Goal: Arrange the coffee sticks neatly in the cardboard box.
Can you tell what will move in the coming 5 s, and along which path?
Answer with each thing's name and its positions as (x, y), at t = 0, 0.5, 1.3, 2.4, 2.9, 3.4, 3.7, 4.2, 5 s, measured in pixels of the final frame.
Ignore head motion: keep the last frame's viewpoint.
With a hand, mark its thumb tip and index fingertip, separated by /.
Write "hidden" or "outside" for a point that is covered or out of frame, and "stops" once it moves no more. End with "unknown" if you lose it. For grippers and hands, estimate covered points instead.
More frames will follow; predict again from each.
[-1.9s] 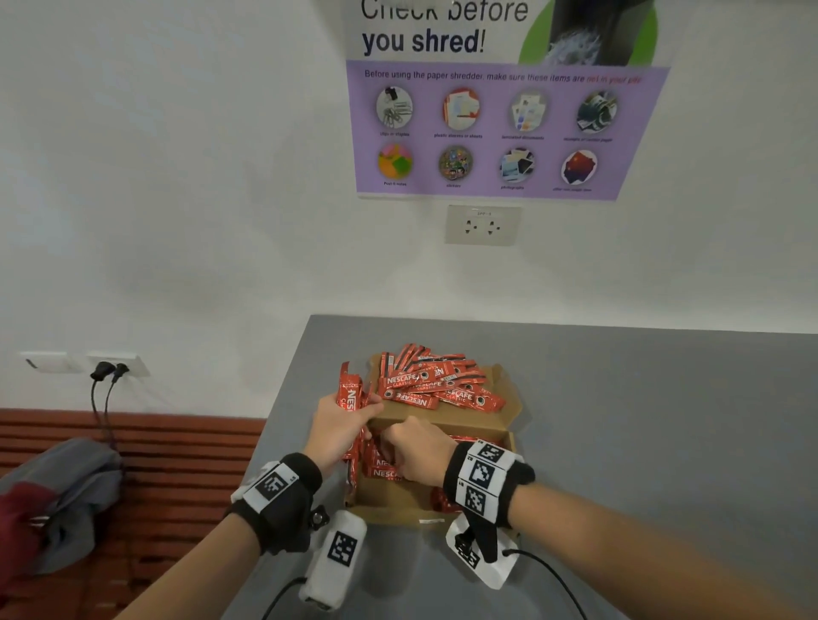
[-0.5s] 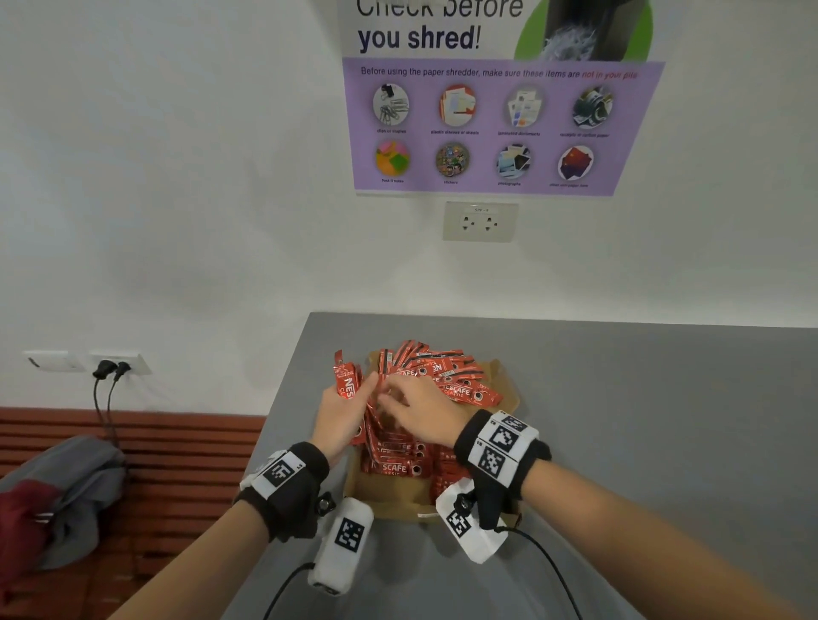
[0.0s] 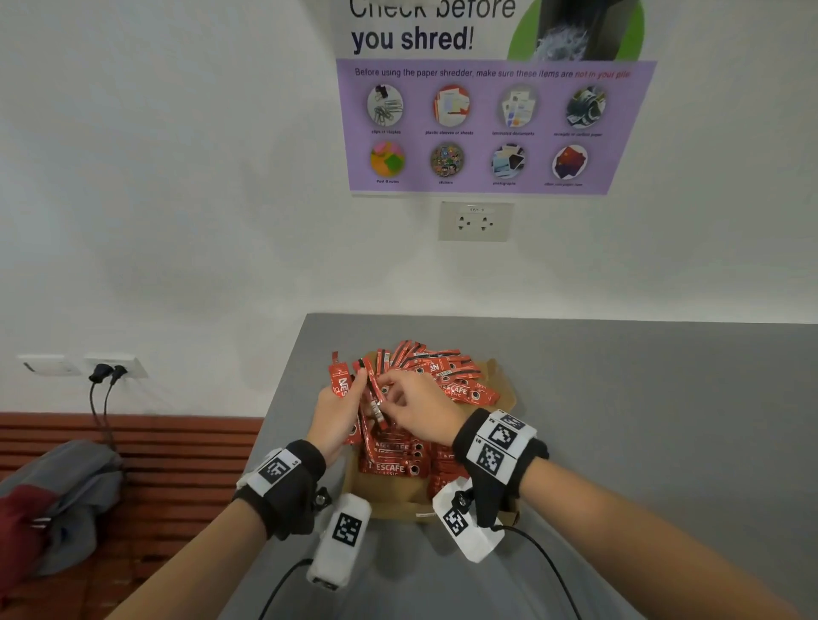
bunch of red Nescafe coffee sticks: (343, 389) (341, 385) (360, 396) (341, 404) (337, 403) (347, 403) (347, 397) (350, 392) (369, 393)
red Nescafe coffee stick: (376, 390) (385, 402) (401, 390) (399, 429) (383, 470) (386, 472) (394, 475) hidden hidden
left hand: (365, 368)/(380, 384) (369, 374)/(371, 382) (394, 398)/(391, 396) (375, 403)/(376, 419) (364, 407)/(364, 413) (375, 408)/(375, 413) (371, 385)/(376, 407) (374, 377)/(389, 393) (392, 393)/(401, 401)
right hand: (378, 401)/(372, 376) (397, 425)/(393, 413) (412, 385)/(408, 371) (391, 433)/(414, 447) (407, 467)/(404, 464) (396, 476)/(398, 452) (363, 427)/(364, 424) (361, 424)/(366, 406) (384, 412)/(382, 417)

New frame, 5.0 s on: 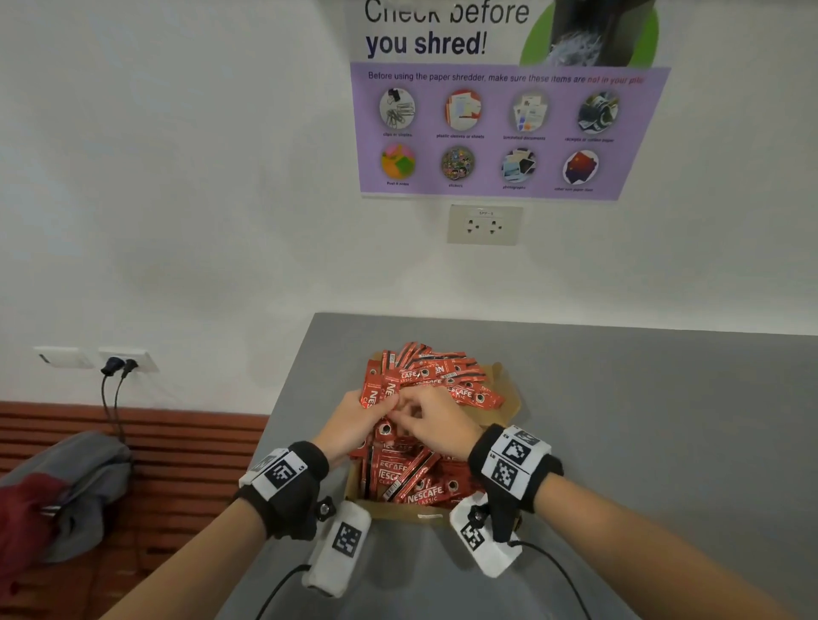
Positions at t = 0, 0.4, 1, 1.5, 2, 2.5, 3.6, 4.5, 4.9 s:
bunch of red Nescafe coffee sticks: (374, 392) (376, 396) (383, 405) (375, 380) (366, 363) (375, 368) (371, 362) (350, 358) (352, 359)
red Nescafe coffee stick: (413, 476) (409, 485) (403, 487) (405, 451) (381, 478) (370, 477) (396, 483) hidden hidden
left hand: (397, 394)/(406, 401) (395, 396)/(402, 408) (402, 408)/(408, 424) (389, 377)/(398, 391) (379, 353)/(386, 368) (388, 363)/(395, 377) (400, 374)/(394, 382) (371, 363)/(375, 369) (375, 363)/(378, 370)
right hand: (388, 412)/(387, 417) (418, 501)/(408, 465) (413, 485)/(412, 481) (404, 460)/(410, 447) (386, 489)/(391, 470) (396, 479)/(390, 457) (388, 409)/(386, 389) (403, 475)/(401, 460) (396, 481)/(398, 458)

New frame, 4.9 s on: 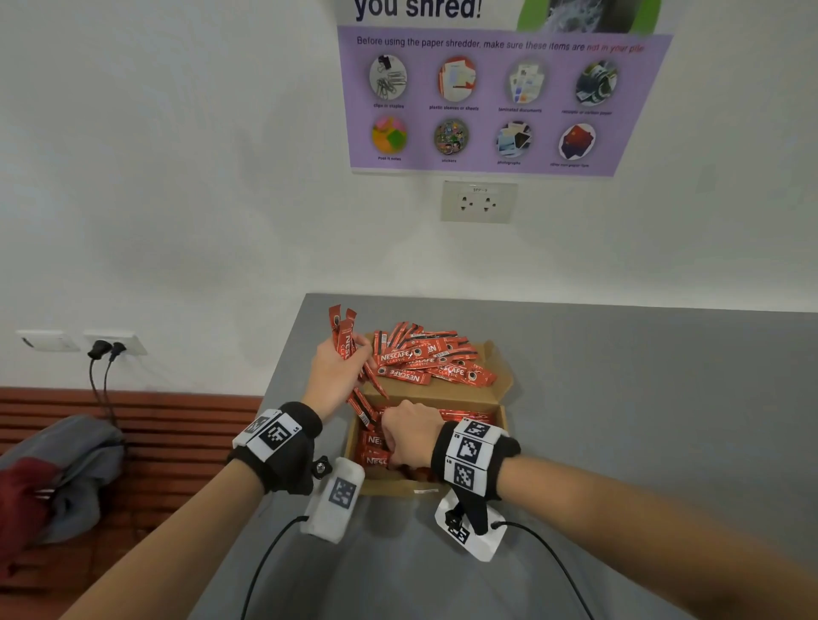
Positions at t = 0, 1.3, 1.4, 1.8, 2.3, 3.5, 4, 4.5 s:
bunch of red Nescafe coffee sticks: (345, 339) (356, 348) (359, 354) (367, 354) (342, 338) (349, 332) (364, 356) (366, 378)
red Nescafe coffee stick: hidden (406, 362) (404, 371) (404, 376) (382, 446) (390, 464) hidden hidden
red Nescafe coffee stick: hidden hidden hidden hidden hidden (388, 385) (401, 372) (402, 391)
left hand: (368, 343)/(372, 350) (377, 341)/(384, 352) (378, 350)/(385, 367) (401, 367)/(396, 371) (368, 343)/(368, 350) (372, 331)/(379, 337) (398, 376)/(390, 373) (393, 401)/(386, 396)
right hand: (391, 459)/(392, 437) (413, 374)/(426, 371) (420, 377)/(428, 377) (410, 388)/(411, 373) (391, 452)/(393, 441) (392, 395)/(389, 391) (413, 373)/(401, 347) (415, 377)/(405, 356)

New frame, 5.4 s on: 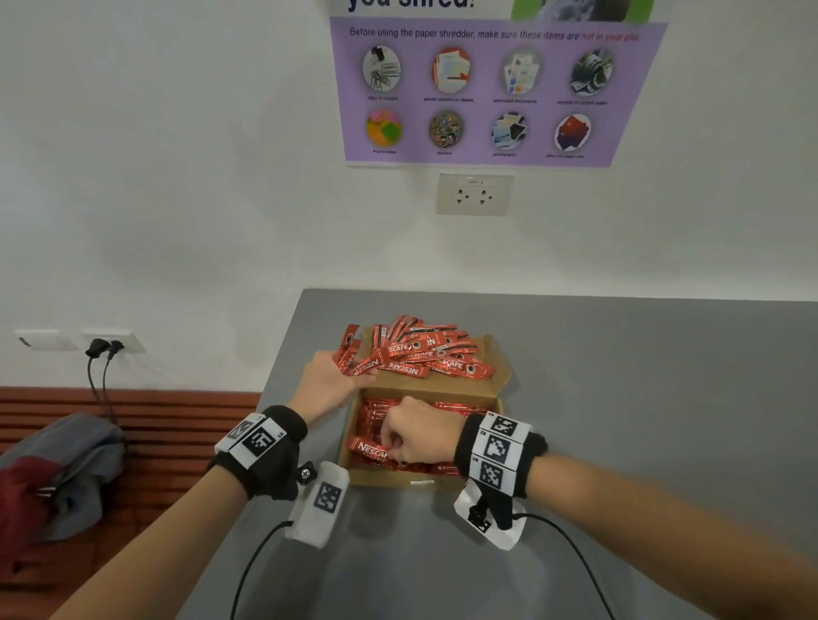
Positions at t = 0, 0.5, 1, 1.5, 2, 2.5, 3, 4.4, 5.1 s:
bunch of red Nescafe coffee sticks: (353, 358) (362, 368) (365, 382) (367, 384) (366, 385) (365, 380) (386, 379) (377, 363) (354, 362)
left hand: (380, 374)/(374, 367) (382, 388)/(379, 380) (376, 399)/(369, 392) (376, 400)/(370, 398) (366, 401)/(369, 401) (372, 397)/(369, 395) (403, 366)/(411, 374) (409, 369)/(403, 368) (388, 358)/(388, 368)
right hand: (389, 446)/(390, 450) (397, 451)/(394, 449) (394, 460)/(394, 425) (392, 456)/(392, 445) (395, 458)/(393, 428) (377, 427)/(392, 404) (414, 359)/(417, 364) (396, 377)/(401, 368) (398, 382)/(398, 371)

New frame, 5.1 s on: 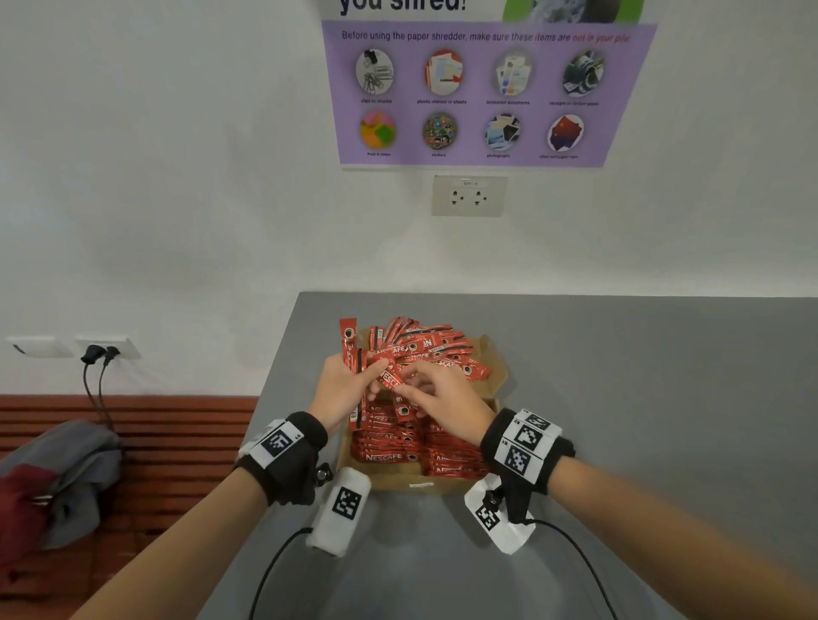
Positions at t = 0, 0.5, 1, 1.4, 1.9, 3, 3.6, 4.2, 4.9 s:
bunch of red Nescafe coffee sticks: (351, 364) (351, 362) (348, 358) (342, 365) (358, 411) (380, 403) (377, 420) (357, 395) (402, 376)
red Nescafe coffee stick: (394, 378) (401, 369) (399, 379) (392, 401) (381, 459) (384, 467) stops
red Nescafe coffee stick: hidden hidden hidden hidden hidden hidden (413, 395) (419, 386) (420, 375)
left hand: (385, 360)/(385, 370) (386, 358)/(388, 345) (380, 362)/(386, 358) (374, 389)/(380, 387) (366, 451)/(367, 441) (403, 418)/(396, 421) (402, 395)/(421, 414) (368, 353)/(394, 360) (384, 389)/(410, 351)
right hand: (396, 384)/(395, 373) (413, 365)/(401, 360) (402, 380)/(398, 370) (412, 403)/(403, 399) (402, 463)/(401, 452) (394, 407)/(389, 369) (431, 373)/(422, 382) (435, 374)/(426, 380) (409, 372)/(402, 381)

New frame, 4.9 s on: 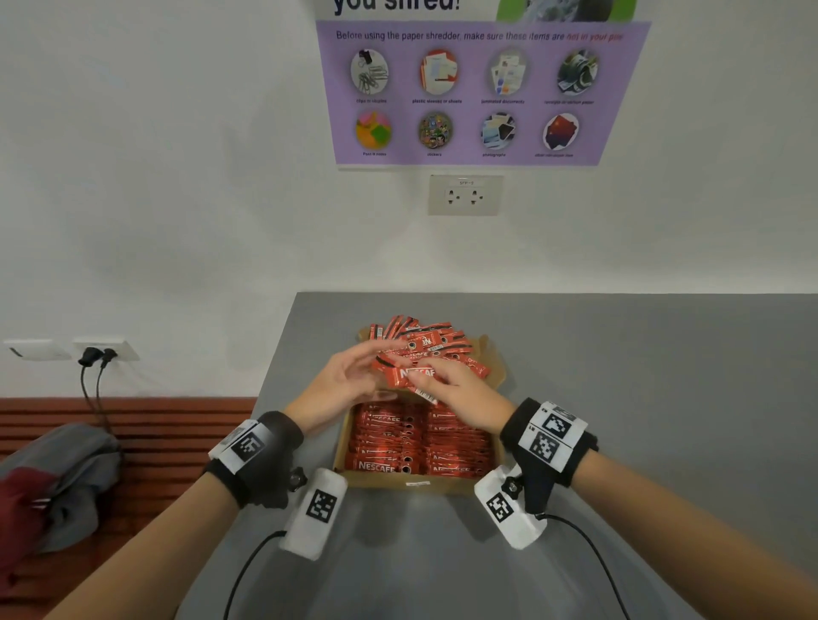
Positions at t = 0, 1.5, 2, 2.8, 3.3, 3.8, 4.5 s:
bunch of red Nescafe coffee sticks: (399, 376) (386, 362) (396, 376) (372, 442) (371, 453) (381, 455) (389, 458)
left hand: (381, 388)/(407, 351) (399, 377)/(400, 358) (394, 381)/(395, 347) (384, 466)/(379, 419) (355, 447)/(373, 435) (378, 465)/(378, 462) (377, 463)/(375, 460)
right hand: (406, 371)/(400, 380) (399, 369)/(412, 379) (403, 390)/(404, 382) (387, 455)/(390, 445) (397, 465)/(394, 462) (398, 466)/(394, 465) (408, 470)/(406, 468)

